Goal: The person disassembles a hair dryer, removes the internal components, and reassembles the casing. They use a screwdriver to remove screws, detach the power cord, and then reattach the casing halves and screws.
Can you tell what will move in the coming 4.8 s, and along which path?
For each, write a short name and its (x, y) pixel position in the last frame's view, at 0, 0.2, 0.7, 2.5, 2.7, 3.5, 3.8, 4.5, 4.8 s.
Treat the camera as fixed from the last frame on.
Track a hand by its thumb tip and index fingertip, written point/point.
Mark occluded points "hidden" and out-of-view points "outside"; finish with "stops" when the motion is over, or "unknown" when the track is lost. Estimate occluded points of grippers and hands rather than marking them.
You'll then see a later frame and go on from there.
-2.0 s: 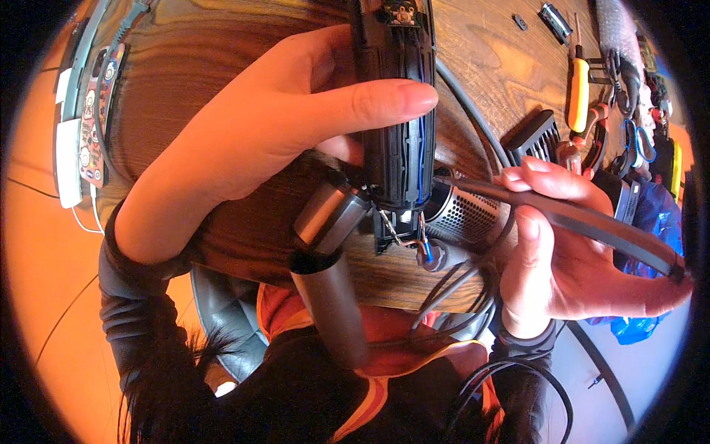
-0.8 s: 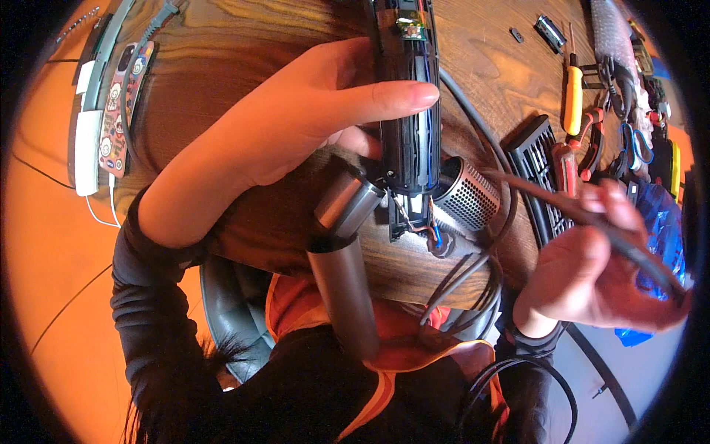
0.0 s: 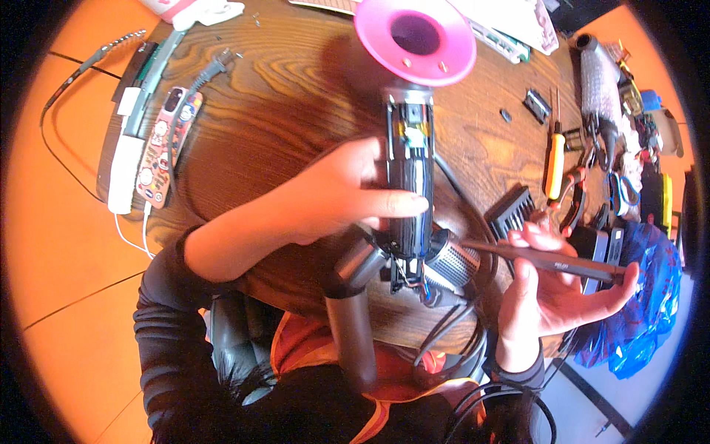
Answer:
hair dryer with pink ring and opened handle: (409, 150) (411, 146) (410, 140) (398, 118) stops
left hand: (427, 207)/(416, 181) (419, 204)/(421, 156) (410, 207)/(398, 96) (417, 201)/(384, 82) (422, 201)/(382, 94) (420, 203)/(394, 88) (423, 209)/(396, 90) stops
right hand: (508, 254)/(634, 263) (513, 257)/(634, 263) (546, 254)/(637, 256) (529, 250)/(625, 255) (528, 251)/(628, 256) (524, 257)/(627, 265) (524, 262)/(627, 269) unknown

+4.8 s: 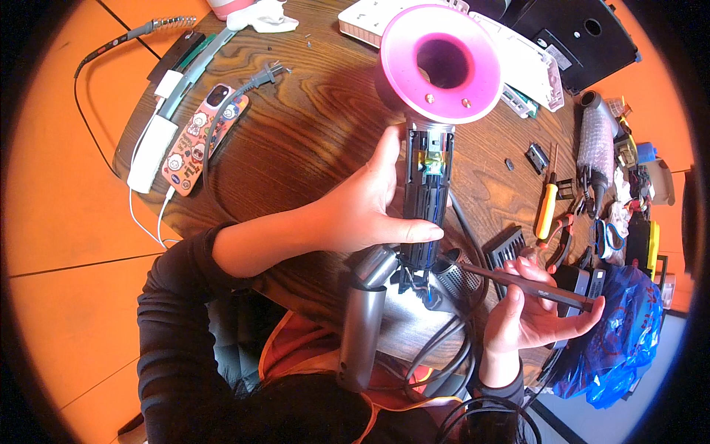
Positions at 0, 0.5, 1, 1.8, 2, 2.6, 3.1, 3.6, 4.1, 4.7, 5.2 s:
hair dryer with pink ring and opened handle: (428, 159) (432, 161) (434, 162) (439, 161) (431, 155) (432, 175) (420, 173) (411, 148) (355, 77) (382, 96) (435, 106)
slim dark grey precision screwdriver: hidden (530, 286) (530, 286) (530, 286) (530, 286) (539, 294) (505, 207) (487, 206) (487, 206) (487, 206) hidden
left hand: (433, 231)/(428, 135) (434, 236)/(434, 135) (433, 239)/(439, 138) (427, 220)/(425, 130) (435, 198)/(423, 131) (433, 189)/(436, 142) (430, 174)/(439, 143) (397, 99)/(447, 115) (363, 89)/(399, 64) (369, 101)/(430, 89) (468, 157)/(485, 92)

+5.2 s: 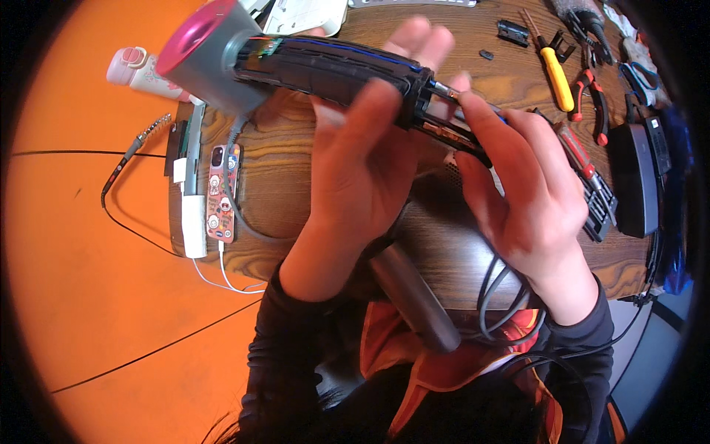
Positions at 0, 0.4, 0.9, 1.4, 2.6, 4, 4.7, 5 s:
hair dryer with pink ring and opened handle: (300, 64) (348, 54) (324, 81) (334, 85) (371, 82) (363, 51) (398, 56) (407, 61)
small black curved switch cover: (513, 32) (513, 32) (513, 32) (513, 32) (513, 32) (511, 30) (450, 18) (410, 41)
left hand: (335, 79)/(343, 15) (450, 88)/(413, 28) (452, 134)/(426, 64) (446, 132)/(397, 57) (461, 151)/(420, 58) (470, 149)/(415, 47) (481, 176)/(453, 69) (483, 183)/(458, 66)
right hand: (477, 158)/(474, 106) (504, 127)/(497, 80) (513, 129)/(484, 91) (518, 131)/(520, 89) (513, 136)/(506, 148) (536, 58)/(516, 35) (489, 26)/(469, 9) (441, 40)/(412, 0)

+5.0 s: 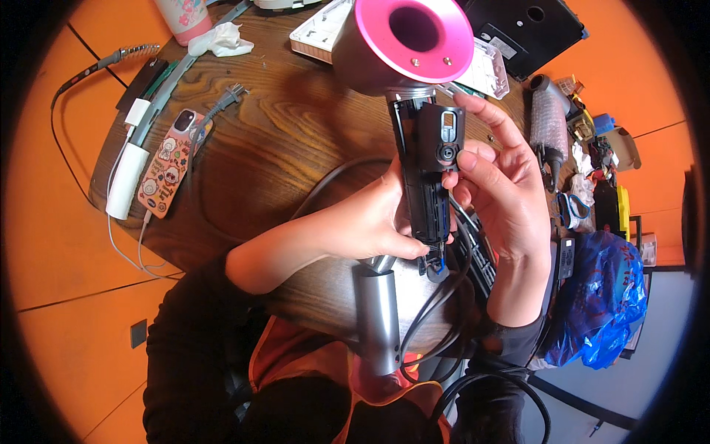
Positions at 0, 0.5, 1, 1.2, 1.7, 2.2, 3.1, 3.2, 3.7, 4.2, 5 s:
hair dryer with pink ring and opened handle: (415, 139) (420, 138) (421, 147) (428, 163) (432, 164) (437, 169) (430, 167) (428, 164) (418, 153) (378, 126) (366, 129)
small black curved switch cover: (442, 138) (478, 125) (441, 135) (430, 136) (434, 134) (440, 139) (435, 132) (433, 128) (418, 118) (363, 87) (348, 104)
left hand: (428, 251)/(449, 161) (428, 253)/(446, 161) (424, 247)/(442, 156) (422, 254)/(440, 160) (425, 257)/(443, 168) (427, 268)/(453, 194) (446, 256)/(453, 190) (451, 254)/(451, 181) (449, 225)/(445, 164) (413, 154)/(423, 137) (426, 182)/(427, 152)
right hand: (464, 152)/(456, 105) (490, 146)/(491, 92) (458, 146)/(455, 96) (450, 140)/(455, 100) (446, 148)/(445, 97) (432, 153)/(434, 124) (449, 135)/(430, 113) (434, 144)/(426, 110) (465, 126)/(434, 102) (413, 264)/(456, 218) (454, 239)/(472, 214)

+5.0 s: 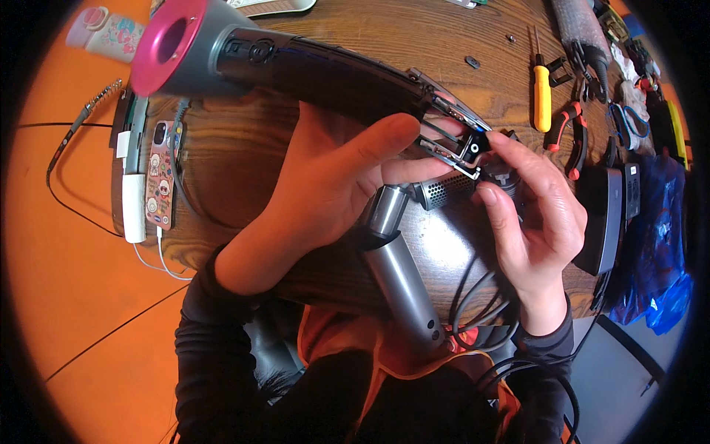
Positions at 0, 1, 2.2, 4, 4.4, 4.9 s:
hair dryer with pink ring and opened handle: (305, 69) (329, 68) (327, 85) (289, 64) (285, 62) (279, 59)
small black curved switch cover: (251, 53) (282, 39) (253, 53) (242, 46) (235, 46) (224, 43)
left hand: (405, 111)/(412, 70) (427, 159)/(406, 74) (430, 166)/(429, 106) (412, 141)/(416, 78) (402, 128)/(398, 71) (404, 130)/(408, 79)
right hand: (481, 184)/(499, 144) (484, 184)/(476, 153) (503, 183)/(500, 142) (466, 190)/(506, 152) (470, 195)/(491, 143) (472, 192)/(475, 136)

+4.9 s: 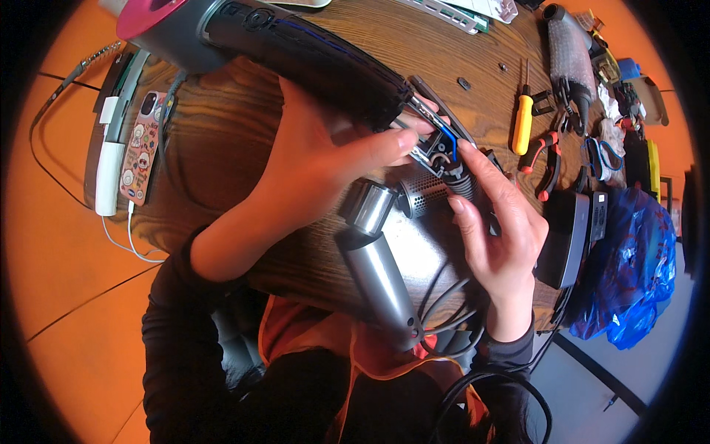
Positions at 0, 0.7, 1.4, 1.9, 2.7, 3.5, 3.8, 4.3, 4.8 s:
hair dryer with pink ring and opened handle: (294, 47) (296, 55) (310, 63) (303, 68) (315, 76) (303, 76) (305, 77) (308, 77) (296, 62)
left hand: (399, 134)/(409, 88) (412, 152)/(400, 68) (395, 134)/(381, 70) (378, 118)/(385, 93) (395, 137)/(391, 87) (384, 129)/(380, 87) (383, 131)/(379, 88) (382, 130)/(386, 96) (378, 119)/(376, 86)
right hand: (451, 200)/(462, 148) (452, 206)/(450, 144) (435, 220)/(426, 157) (414, 224)/(453, 187) (422, 215)/(432, 159) (416, 219)/(440, 178) (419, 217)/(443, 175) (417, 216)/(437, 184) (469, 189)/(483, 158)

